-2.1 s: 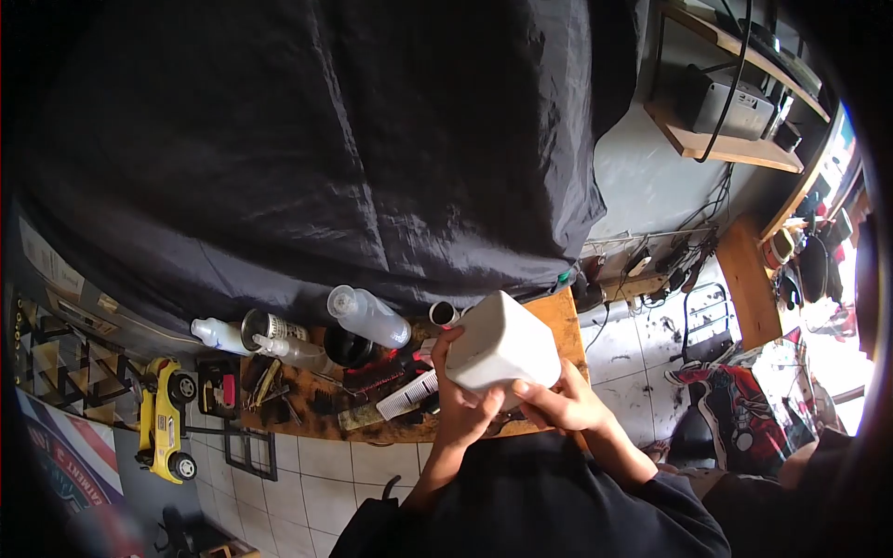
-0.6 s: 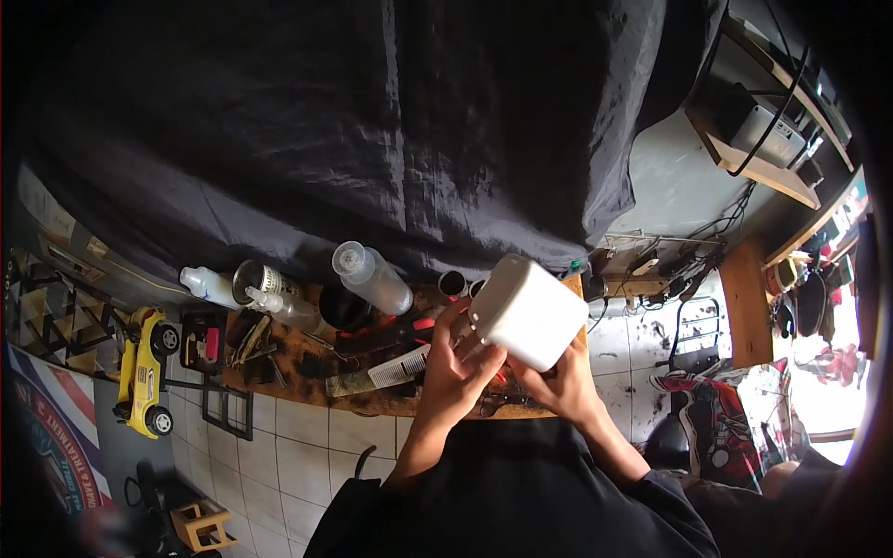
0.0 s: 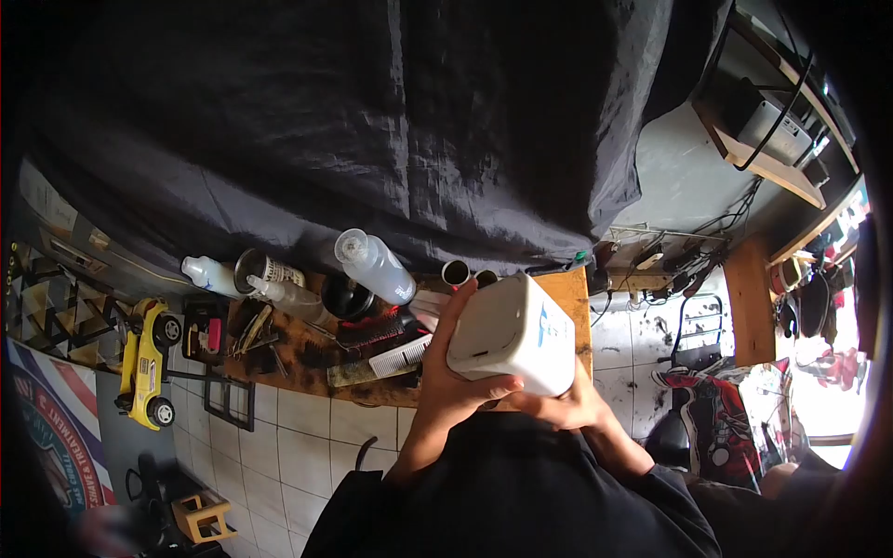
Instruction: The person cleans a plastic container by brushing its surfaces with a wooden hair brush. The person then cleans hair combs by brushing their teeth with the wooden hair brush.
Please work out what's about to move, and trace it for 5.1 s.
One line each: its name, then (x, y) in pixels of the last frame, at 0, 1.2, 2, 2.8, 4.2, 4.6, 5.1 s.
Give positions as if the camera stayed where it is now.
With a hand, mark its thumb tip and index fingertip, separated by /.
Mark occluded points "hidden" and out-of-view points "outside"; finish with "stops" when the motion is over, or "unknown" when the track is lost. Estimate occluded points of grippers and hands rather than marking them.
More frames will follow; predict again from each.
white square plastic container: (512, 336) (504, 326) (458, 323) (477, 339) (552, 301) stops
wooden hair brush: hidden (601, 384) (566, 338) (602, 365) (594, 332) (610, 359) (523, 429)
clear plastic divider insert: hidden hidden hidden hidden (515, 404) (524, 387) (459, 419)
left hand: (522, 387)/(474, 282) (478, 368)/(466, 296) (467, 364)/(404, 289) (396, 346)/(452, 312) (537, 401)/(528, 379) (535, 395)/(522, 363) (426, 424)/(423, 388)
right hand: (518, 400)/(510, 354) (514, 383)/(515, 343) (568, 362)/(536, 341) (601, 373)/(577, 344) (582, 320)/(586, 320) (628, 347)/(607, 342) (555, 437)/(529, 423)

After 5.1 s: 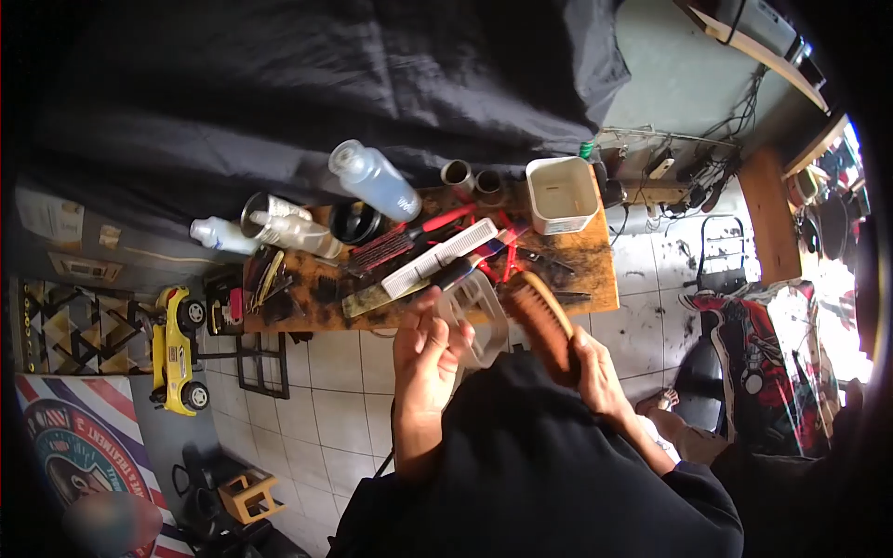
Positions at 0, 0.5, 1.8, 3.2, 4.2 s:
wooden hair brush: (546, 329) (422, 304) (420, 307) (377, 314) (535, 293)
clear plastic divider insert: (473, 318) (382, 367) (373, 346) (383, 363) (477, 325)
left hand: (437, 324)/(432, 289) (356, 383)/(361, 367) (338, 356)/(338, 342) (397, 351)/(411, 338) (465, 320)/(464, 283)
right hand: (580, 335)/(552, 324) (455, 341)/(442, 311) (442, 334)/(444, 303) (422, 349)/(404, 309) (497, 339)/(511, 309)

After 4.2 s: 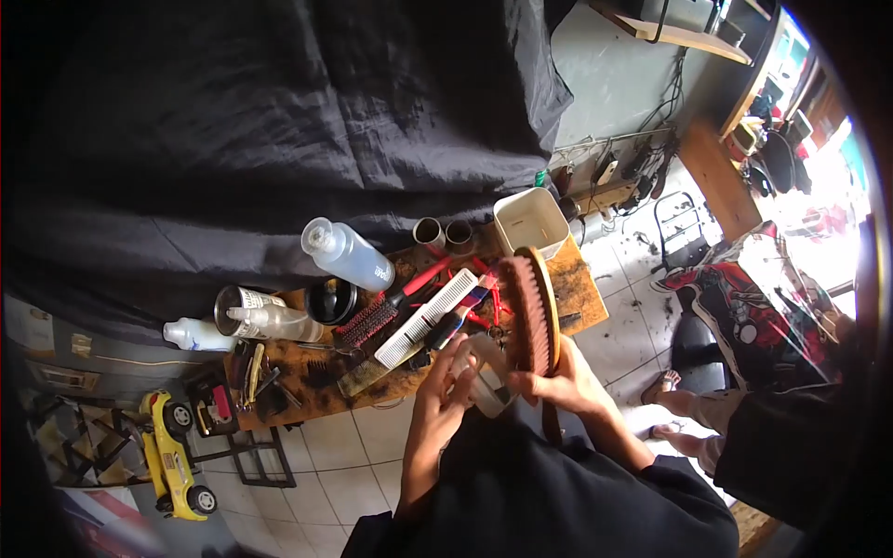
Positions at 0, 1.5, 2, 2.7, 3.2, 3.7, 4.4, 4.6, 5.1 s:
wooden hair brush: (536, 328) (594, 198) (601, 197) (606, 190) (595, 193) (586, 200) (581, 201) stops
clear plastic divider insert: (487, 374) (534, 218) stops
left hand: (472, 372)/(460, 337) (537, 259)/(496, 197) (529, 262)/(518, 214) (533, 262)/(520, 216) (544, 258)/(524, 214) (543, 250)/(522, 220) (543, 253)/(518, 229) stops
right hand: (514, 382)/(515, 349) (570, 210)/(574, 216) (574, 210)/(574, 211) (575, 207)/(577, 202) (573, 203)/(577, 205) (571, 204)/(571, 217) stops

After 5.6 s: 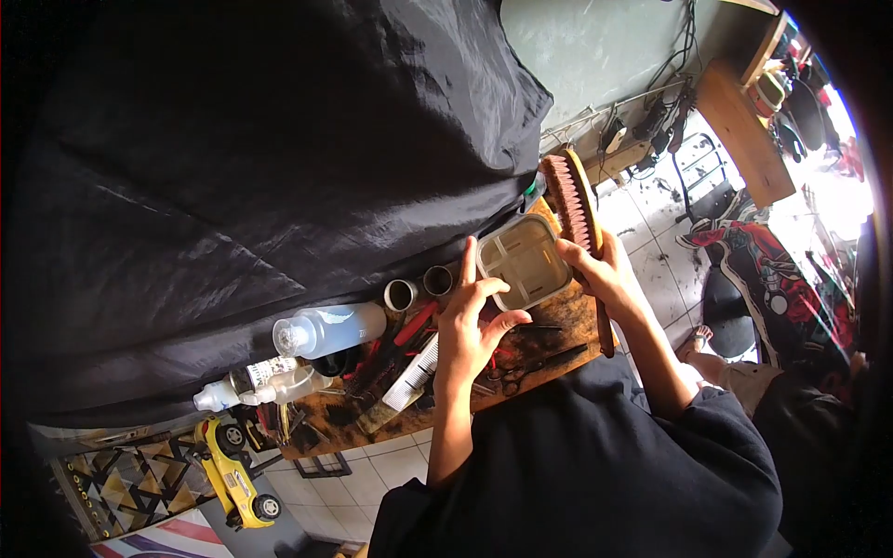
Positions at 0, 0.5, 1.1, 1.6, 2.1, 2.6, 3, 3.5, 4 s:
wooden hair brush: (578, 227) (579, 224) (587, 216) (614, 220) (546, 313) (462, 365) (466, 356) (455, 345) (478, 358)
white comb: (412, 378) (412, 378) (412, 378) (412, 378) (412, 378) (412, 378) (412, 378) (394, 383) (397, 396)
left hand: (531, 315)/(500, 283) (527, 315)/(497, 284) (512, 310)/(483, 269) (440, 348)/(441, 338) (396, 371)/(397, 361) (371, 407)/(371, 402) (394, 418)/(370, 396) (402, 409)/(381, 389) (399, 414)/(381, 392)
right hand: (562, 243)/(566, 242) (558, 245)/(565, 237) (564, 245)/(572, 220) (602, 264)/(605, 236) (537, 359)/(546, 326) (451, 396)/(456, 365) (451, 384)/(460, 356) (441, 377)/(449, 352) (455, 386)/(468, 358)

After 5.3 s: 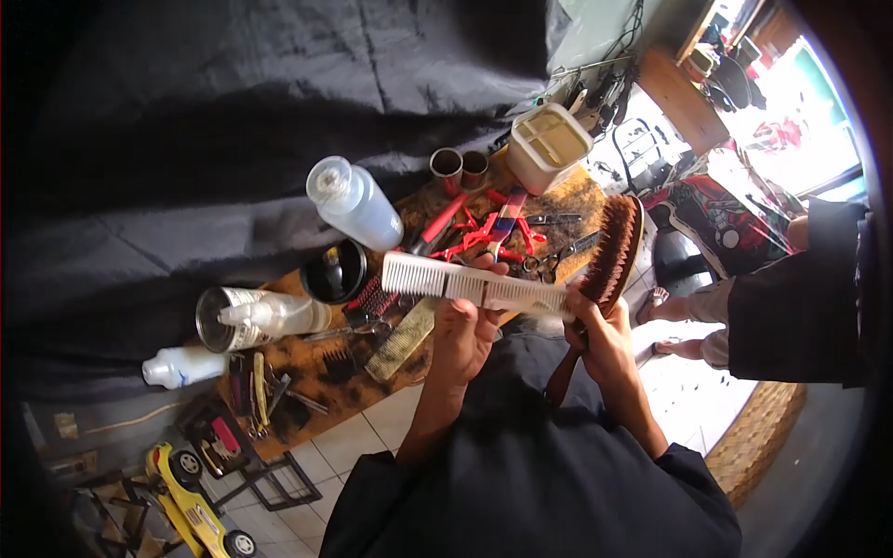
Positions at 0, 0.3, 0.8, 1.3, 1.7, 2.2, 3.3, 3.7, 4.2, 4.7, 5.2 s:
wooden hair brush: (606, 272) (558, 243) (476, 310) (472, 324) (506, 237) (530, 212) (521, 218) (506, 244) (528, 226) (518, 227) (496, 269)
white comb: (477, 286) (453, 277) (440, 305) (433, 305) (425, 312) (432, 307) (433, 304) (419, 301) (427, 294) (428, 286) (441, 291)
left hand: (459, 302)/(479, 254) (424, 257)/(481, 242) (423, 273)/(463, 275) (420, 267)/(457, 287) (412, 265)/(452, 278) (417, 268)/(454, 279) (418, 264)/(451, 271) (403, 265)/(437, 265) (407, 260)/(442, 265) (411, 252)/(446, 257) (430, 254)/(459, 259)
right hand: (575, 293)/(573, 293) (560, 295)/(547, 267) (518, 331)/(503, 292) (517, 342)/(491, 303) (531, 274)/(528, 241) (541, 250)/(552, 216) (536, 256)/(548, 222) (532, 273)/(534, 240) (550, 266)/(551, 233) (548, 261)/(547, 235) (535, 301)/(524, 260)

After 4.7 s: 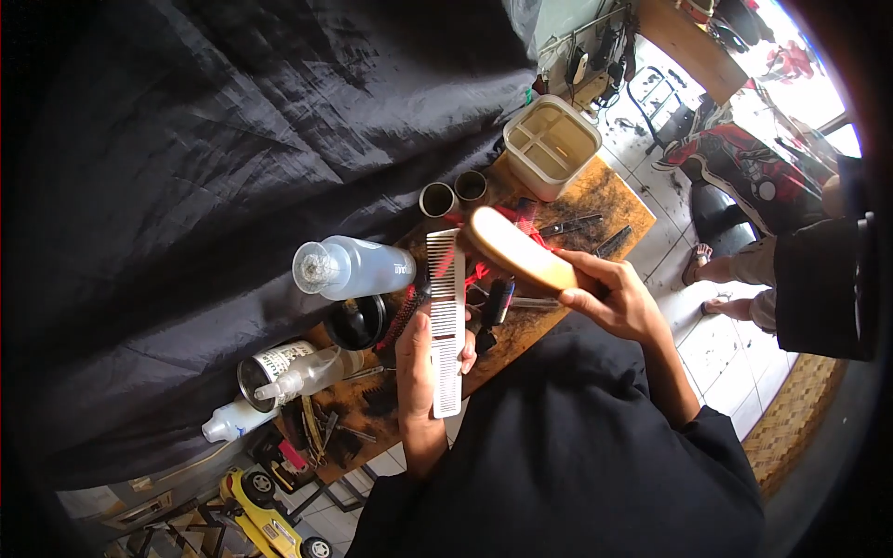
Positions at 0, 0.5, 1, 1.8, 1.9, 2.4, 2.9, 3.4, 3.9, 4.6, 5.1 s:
wooden hair brush: (527, 257) (506, 312) (511, 250) (544, 257) (535, 270) (552, 228) (490, 275) (455, 367) (489, 364) (515, 373) (574, 361)
white comb: (446, 324) (462, 323) (484, 348) (459, 329) (465, 340) (476, 343) (493, 376) (483, 414) (452, 447) (563, 436) (591, 394)
left hand: (413, 314)/(452, 306) (435, 307)/(469, 300) (475, 323)/(506, 343) (433, 301)/(457, 269) (452, 309)/(477, 276) (463, 317)/(486, 283) (485, 348)/(507, 309) (477, 391)/(500, 381) (432, 413)/(460, 383) (567, 405)/(581, 381) (587, 383)/(598, 361)
right hand: (562, 295)/(561, 256) (549, 344)/(537, 294) (545, 295)/(547, 247) (577, 303)/(570, 252) (568, 311)/(560, 259) (590, 276)/(590, 233) (535, 325)/(533, 267) (507, 395)/(488, 352) (531, 397)/(521, 353) (572, 385)/(551, 349) (624, 373)/(607, 332)

